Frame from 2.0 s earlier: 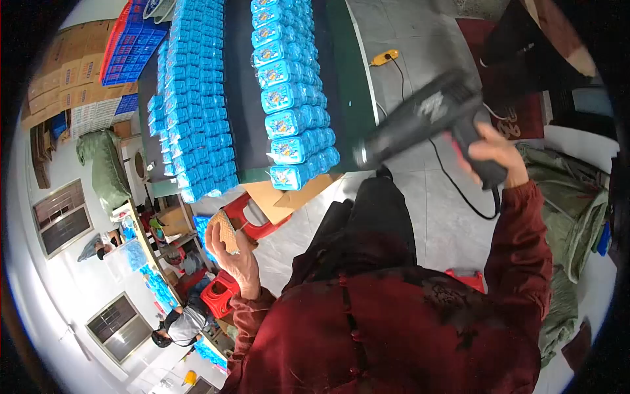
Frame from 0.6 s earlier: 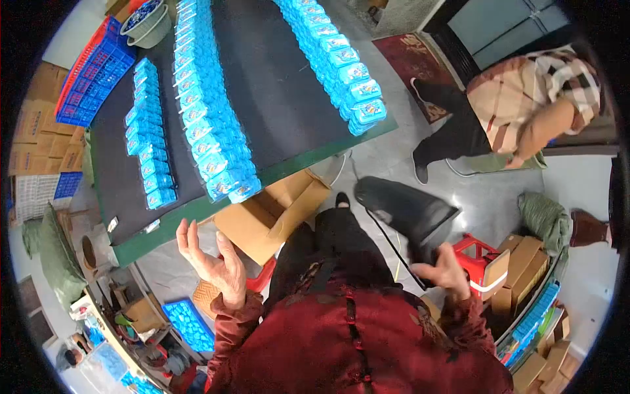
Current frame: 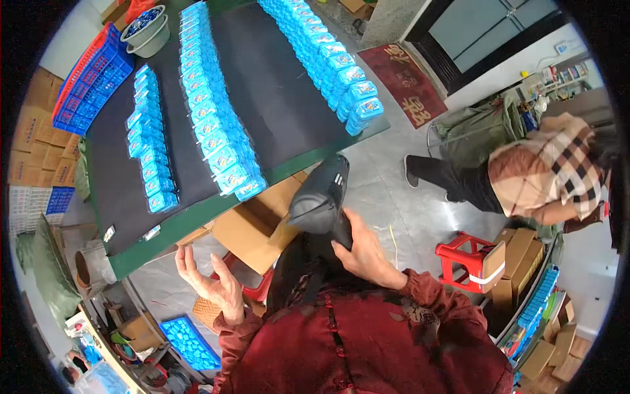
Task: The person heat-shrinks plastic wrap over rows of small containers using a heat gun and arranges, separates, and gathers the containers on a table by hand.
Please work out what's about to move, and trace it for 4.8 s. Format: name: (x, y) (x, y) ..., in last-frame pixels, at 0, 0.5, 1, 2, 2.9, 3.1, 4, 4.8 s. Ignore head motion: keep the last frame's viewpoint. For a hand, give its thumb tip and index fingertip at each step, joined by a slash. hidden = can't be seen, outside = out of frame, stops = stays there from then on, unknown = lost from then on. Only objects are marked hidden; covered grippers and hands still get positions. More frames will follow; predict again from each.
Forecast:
black heat gun: (321, 197) (321, 190) (319, 160) (317, 100) (316, 31) (322, 59) (309, 135) (308, 118)
right hand: (335, 237)/(344, 200) (342, 224)/(344, 189) (332, 206)/(332, 191) (354, 119)/(349, 120) (319, 42)/(316, 48) (332, 63)/(334, 69) (331, 147)/(323, 150) (346, 123)/(333, 131)

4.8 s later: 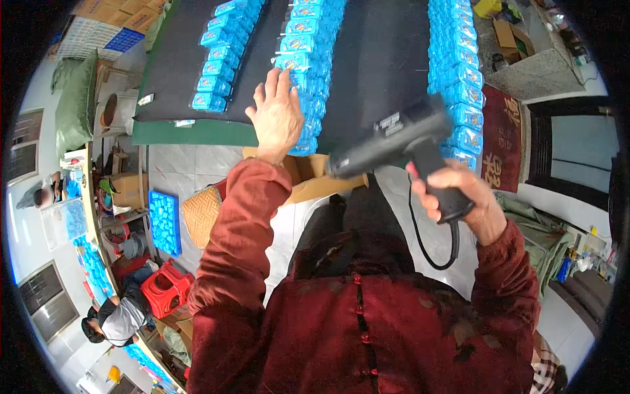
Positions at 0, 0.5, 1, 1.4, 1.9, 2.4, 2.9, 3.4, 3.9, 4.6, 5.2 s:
black heat gun: (402, 140) (418, 64) (408, 60) (415, 29) outside outside outside outside outside outside outside
right hand: (434, 179)/(416, 171) (460, 94)/(433, 92) (453, 82)/(432, 88) (435, 46)/(429, 52) outside outside outside/(405, 1) outside outside outside outside

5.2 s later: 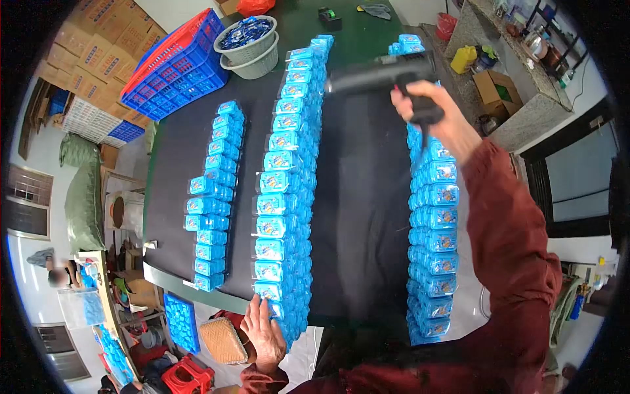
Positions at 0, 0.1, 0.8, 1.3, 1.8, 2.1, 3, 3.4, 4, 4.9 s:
black heat gun: (392, 79) (395, 109) (394, 183) (399, 126) (401, 193) (395, 230) (373, 149) (374, 131) (378, 117) (379, 178)
right hand: (414, 88)/(401, 86) (422, 122)/(402, 124) (440, 213)/(407, 208) (420, 141)/(395, 136) (424, 218)/(404, 208) (419, 253)/(407, 252) (377, 155)/(373, 162) (381, 136)/(377, 138) (387, 125)/(382, 126) (393, 191)/(386, 196)

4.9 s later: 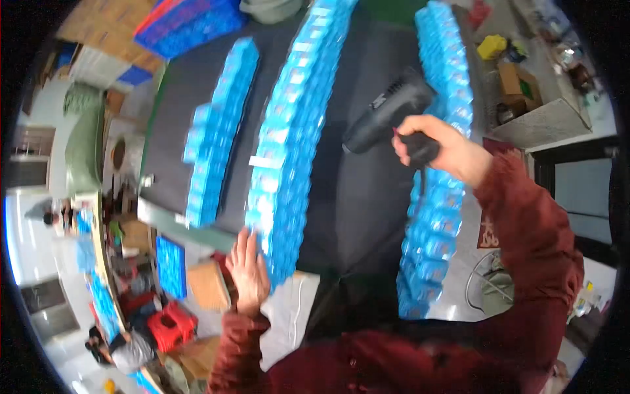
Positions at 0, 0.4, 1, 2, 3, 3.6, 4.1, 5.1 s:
black heat gun: (394, 113) (384, 232) (377, 301) (372, 315) (509, 333) (597, 291) hidden (605, 169)
left hand: (263, 258)/(256, 234) (262, 256)/(255, 237) (263, 253)/(255, 234) (264, 252)/(256, 232) (435, 352)/(443, 340) (490, 319)/(497, 311) (493, 304)/(482, 307) (538, 210)/(536, 221)
right hand: (406, 128)/(398, 133) (404, 269)/(389, 253) (378, 330)/(371, 317) (378, 345)/(365, 319) (522, 355)/(506, 343) (587, 326)/(588, 301) unknown

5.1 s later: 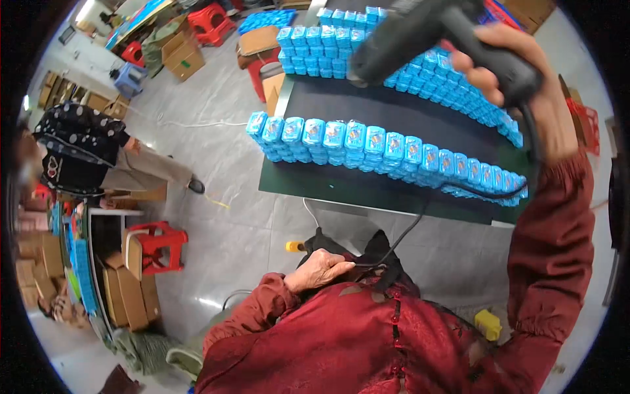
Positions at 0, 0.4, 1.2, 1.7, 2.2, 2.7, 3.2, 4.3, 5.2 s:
black heat gun: (423, 32) (415, 40) (523, 80) (564, 158) (547, 154) (548, 147) (580, 183) hidden (558, 109)
left hand: (351, 267)/(336, 273) (395, 254)/(382, 266) (398, 233)/(391, 232) (481, 65)/(490, 65) (486, 81)/(494, 86) (491, 79)/(497, 83) (538, 197)/(543, 192) (516, 97)/(518, 91) (523, 129)/(526, 127)
right hand: (478, 25)/(460, 47) (422, 27)/(420, 40) (537, 89)/(530, 93) (567, 173)/(560, 163) (550, 167)/(542, 159) (558, 165)/(548, 157) (580, 209)/(577, 193) unknown

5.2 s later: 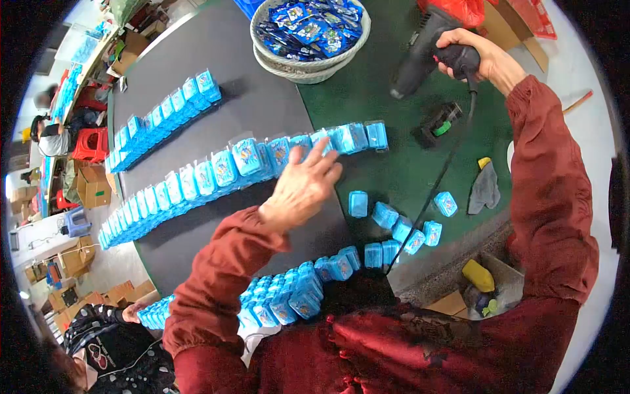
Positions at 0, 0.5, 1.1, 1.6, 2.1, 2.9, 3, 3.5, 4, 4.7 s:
black heat gun: (429, 47) (405, 54) (442, 83) (454, 178) (315, 69) (220, 73) (210, 77) (266, 62) (481, 128) (440, 92)
stacked grey baskets of blue packets: (309, 35) (309, 35) (309, 35) (309, 35) (309, 35) (309, 35) (309, 35) (309, 35) (307, 32) (352, 23)
left hand: (329, 183)/(336, 170) (248, 176)/(251, 151) (250, 180)/(253, 152) (250, 179)/(251, 154) (233, 198)/(237, 175) (252, 196)/(257, 182) (253, 196)/(259, 181) (237, 176)/(240, 159) (260, 37)/(262, 45) (303, 54)/(298, 56)
right hand: (437, 43)/(433, 52) (421, 38)/(418, 49) (466, 80)/(459, 86) (469, 202)/(457, 197) (386, 74)/(354, 86) (216, 72)/(237, 70) (216, 71)/(235, 70) (298, 73)/(307, 75) (519, 190)/(488, 157) (497, 149)/(462, 121)

